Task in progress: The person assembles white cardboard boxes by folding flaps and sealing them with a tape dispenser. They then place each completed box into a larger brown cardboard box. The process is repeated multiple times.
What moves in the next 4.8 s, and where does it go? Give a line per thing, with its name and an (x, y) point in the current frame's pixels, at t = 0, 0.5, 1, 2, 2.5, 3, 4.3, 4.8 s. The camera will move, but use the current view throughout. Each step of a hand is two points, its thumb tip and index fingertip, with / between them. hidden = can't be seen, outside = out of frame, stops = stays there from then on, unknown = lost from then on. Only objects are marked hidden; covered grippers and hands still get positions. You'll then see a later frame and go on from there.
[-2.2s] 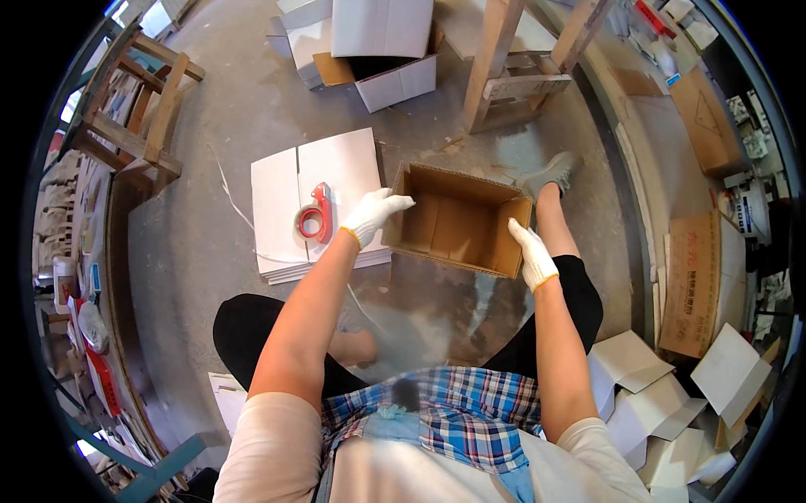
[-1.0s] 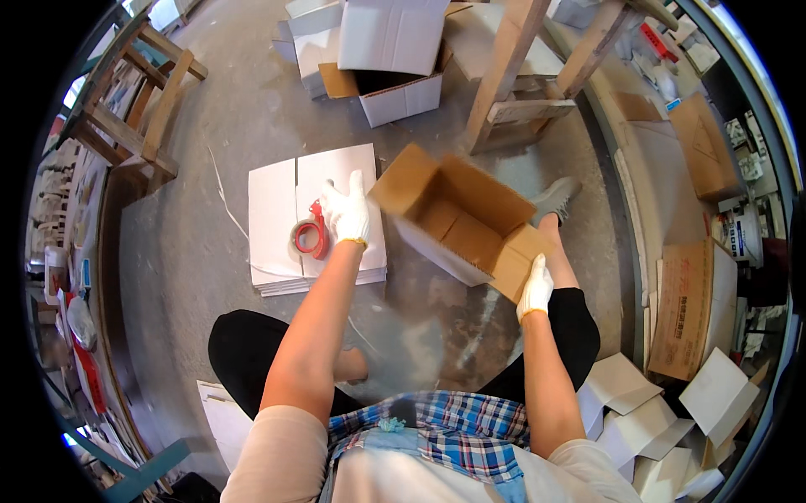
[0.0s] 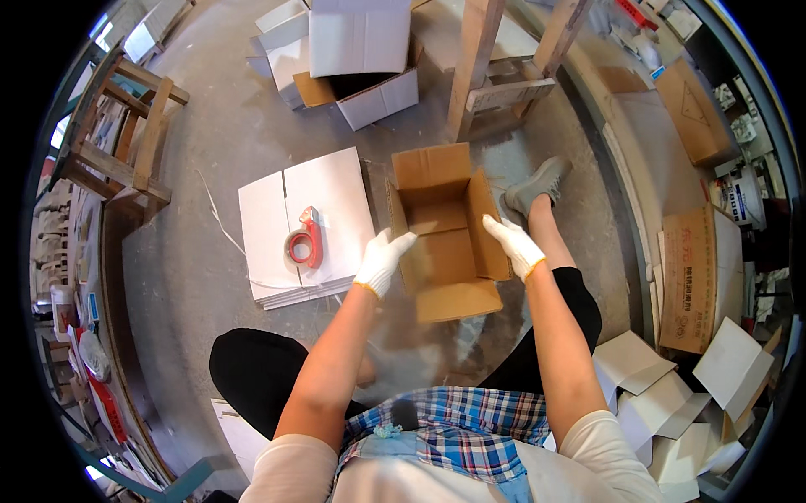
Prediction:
white cardboard box: (446, 233) (441, 239) (441, 243) (232, 120) (240, 133) stops
white cardboard box: (306, 223) (306, 223) (306, 223) (306, 223) (306, 223) (306, 223) (405, 214) (427, 185)
red tape dispenser: (304, 241) (304, 241) (304, 241) (304, 241) (304, 241) (304, 241) (280, 248) (283, 260)
left hand: (410, 235)/(397, 231) (376, 240)/(385, 242) (385, 241)/(385, 261) (247, 235)/(224, 219) (307, 259)/(289, 250) (351, 315)/(332, 308) (289, 257)/(282, 253) (260, 174)/(291, 187)
right hand: (487, 216)/(484, 219) (513, 218)/(494, 224) (494, 227)/(491, 241) (254, 83)/(259, 88) (280, 144)/(284, 148) (372, 226)/(389, 219) (467, 231)/(465, 229) (511, 272)/(511, 256)

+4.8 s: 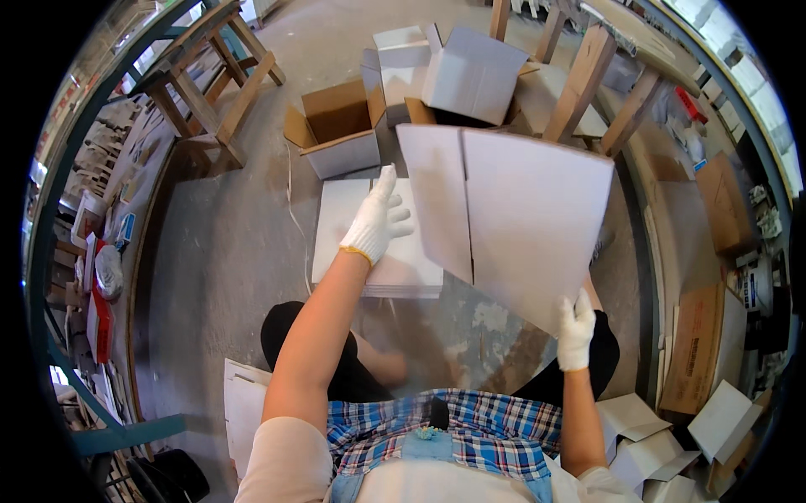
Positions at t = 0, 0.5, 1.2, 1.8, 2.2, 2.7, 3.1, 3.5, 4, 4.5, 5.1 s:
white cardboard box: (506, 220) (406, 220) (395, 220) (401, 232) (489, 238) (516, 274) (501, 271) (499, 269) (503, 268) (502, 267) (500, 273)
left hand: (387, 166)/(392, 190) (374, 167)/(380, 169) (383, 197)/(380, 195) (355, 196)/(322, 167) (423, 243)/(423, 197) (467, 276)/(467, 233) (494, 297)/(492, 257) (491, 295)/(488, 267) (507, 321)/(504, 280) (503, 303)/(496, 271) (521, 247)/(522, 213)
right hand: (562, 298)/(563, 286) (461, 314)/(461, 294) (383, 236)/(400, 217) (423, 256)/(432, 254) (550, 225)/(559, 231) (572, 262)/(578, 267) (530, 267)/(542, 262) (515, 282)/(538, 268) (522, 277)/(537, 264) (524, 297)/(523, 278) (524, 278)/(555, 261)

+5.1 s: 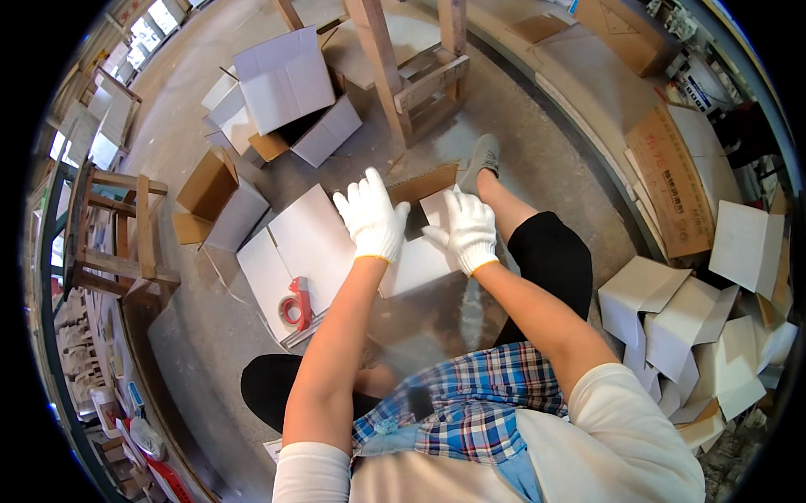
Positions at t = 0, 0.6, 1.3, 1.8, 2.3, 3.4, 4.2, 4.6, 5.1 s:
white cardboard box: (416, 234) (423, 238) (415, 244) (418, 241) (425, 240) (425, 239) (442, 232) stops
red tape dispenser: (296, 307) (296, 307) (296, 307) (296, 307) (296, 307) (358, 222) (398, 241) stops
left hand: (404, 205)/(380, 175) (431, 256)/(409, 227) (377, 227)/(352, 214) (388, 224)/(364, 227) (378, 226)/(356, 220) (351, 204)/(351, 218) (381, 225)/(381, 236) (379, 228)/(380, 236) (371, 230)/(374, 241)
right hand: (431, 229)/(450, 194) (475, 205)/(481, 184) (449, 211)/(476, 190) (450, 208)/(466, 184) (423, 271)/(434, 231) (425, 268)/(435, 228) (428, 217)/(412, 230) (416, 221)/(414, 230) (431, 210)/(419, 222)

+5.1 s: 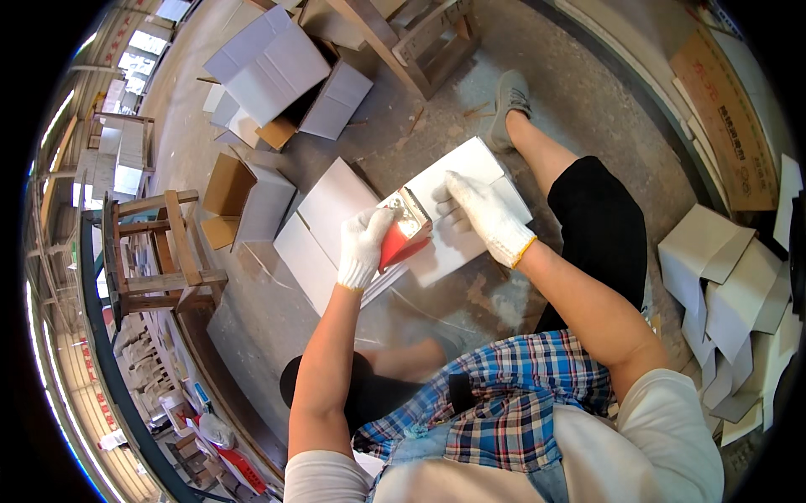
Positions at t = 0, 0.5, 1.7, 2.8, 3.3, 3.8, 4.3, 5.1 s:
white cardboard box: (456, 209) (456, 209) (456, 209) (444, 218) (443, 219) (433, 223) stops
red tape dispenser: (403, 230) (402, 230) (416, 220) (435, 216) (439, 206) (325, 291) (352, 284) (348, 248)
left hand: (385, 212)/(393, 221) (387, 214)/(394, 220) (419, 200)/(398, 217) (446, 198)/(411, 213) (462, 186)/(423, 200) (341, 278)/(309, 291) (367, 272)/(341, 283) (354, 240)/(348, 247)
right hand: (445, 181)/(438, 195) (432, 189)/(414, 207) (505, 146)/(499, 165) (494, 181)/(509, 188) (469, 154)/(493, 168) (473, 152)/(498, 164) (474, 149)/(502, 160) (482, 143)/(508, 157)

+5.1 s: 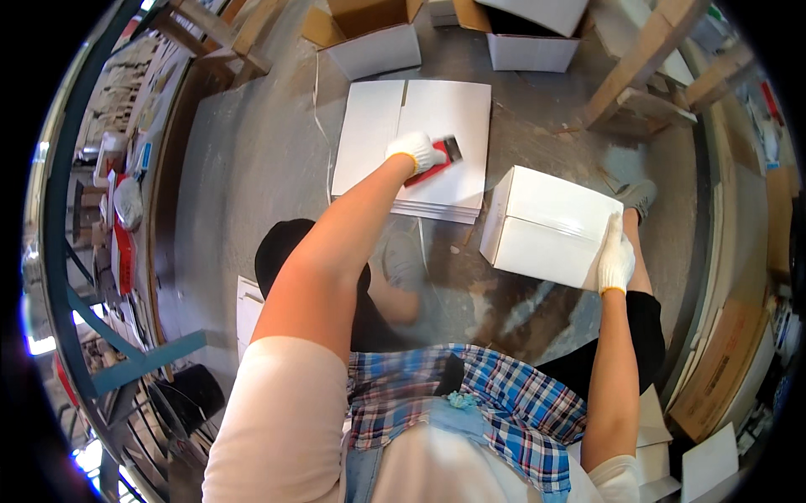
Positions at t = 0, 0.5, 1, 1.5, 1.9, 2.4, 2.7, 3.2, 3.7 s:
white cardboard box: (552, 226) (553, 230) (551, 231) (582, 179) (559, 206) (559, 209) (551, 208) (543, 207) (572, 191)
red tape dispenser: (432, 160) (406, 155) stops
left hand: (440, 158)/(423, 156) (492, 147)/(465, 141) (496, 179)/(491, 194) (448, 107)/(492, 138) (486, 159)/(487, 172) (526, 170)/(504, 168) (499, 165)/(495, 169) (479, 175)/(463, 195) (496, 125)/(455, 130)
right hand: (617, 214)/(607, 234) (621, 215)/(613, 230) (626, 220)/(608, 224) (690, 232)/(655, 209) (616, 238)/(608, 229) (601, 235)/(596, 234) (614, 242)/(597, 236) (593, 243)/(593, 255) (625, 267)/(611, 255)

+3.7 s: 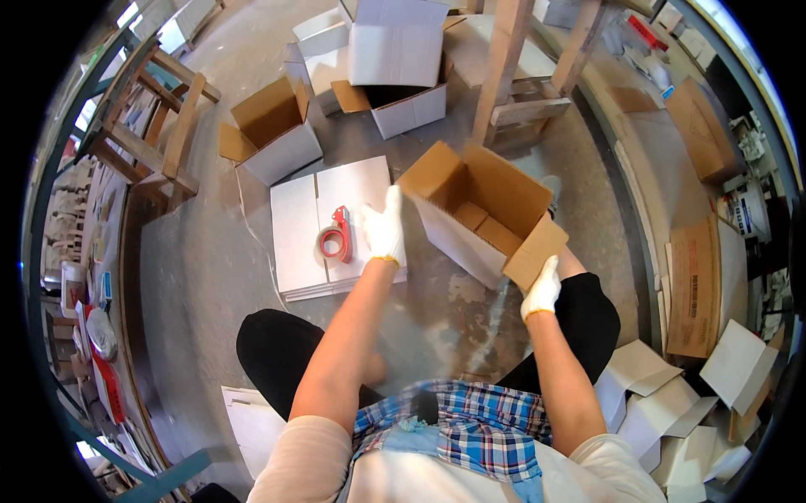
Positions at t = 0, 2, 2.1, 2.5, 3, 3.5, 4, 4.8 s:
white cardboard box: (479, 216) (453, 227) (456, 229) (449, 225) (448, 233) (435, 223) (301, 107) (234, 129)
left hand: (394, 188)/(365, 204) (403, 209)/(391, 205) (405, 201)/(390, 198) (413, 189)/(413, 189) (398, 191)/(405, 205) (392, 179)/(372, 184) (335, 267)/(306, 229) (357, 247)/(339, 221)
right hand: (554, 257)/(539, 254) (509, 232)/(514, 230) (512, 230)/(517, 222) (504, 225)/(512, 219) (504, 222)/(502, 227) (506, 217)/(500, 222) (416, 73)/(406, 77) (288, 137)/(295, 142)

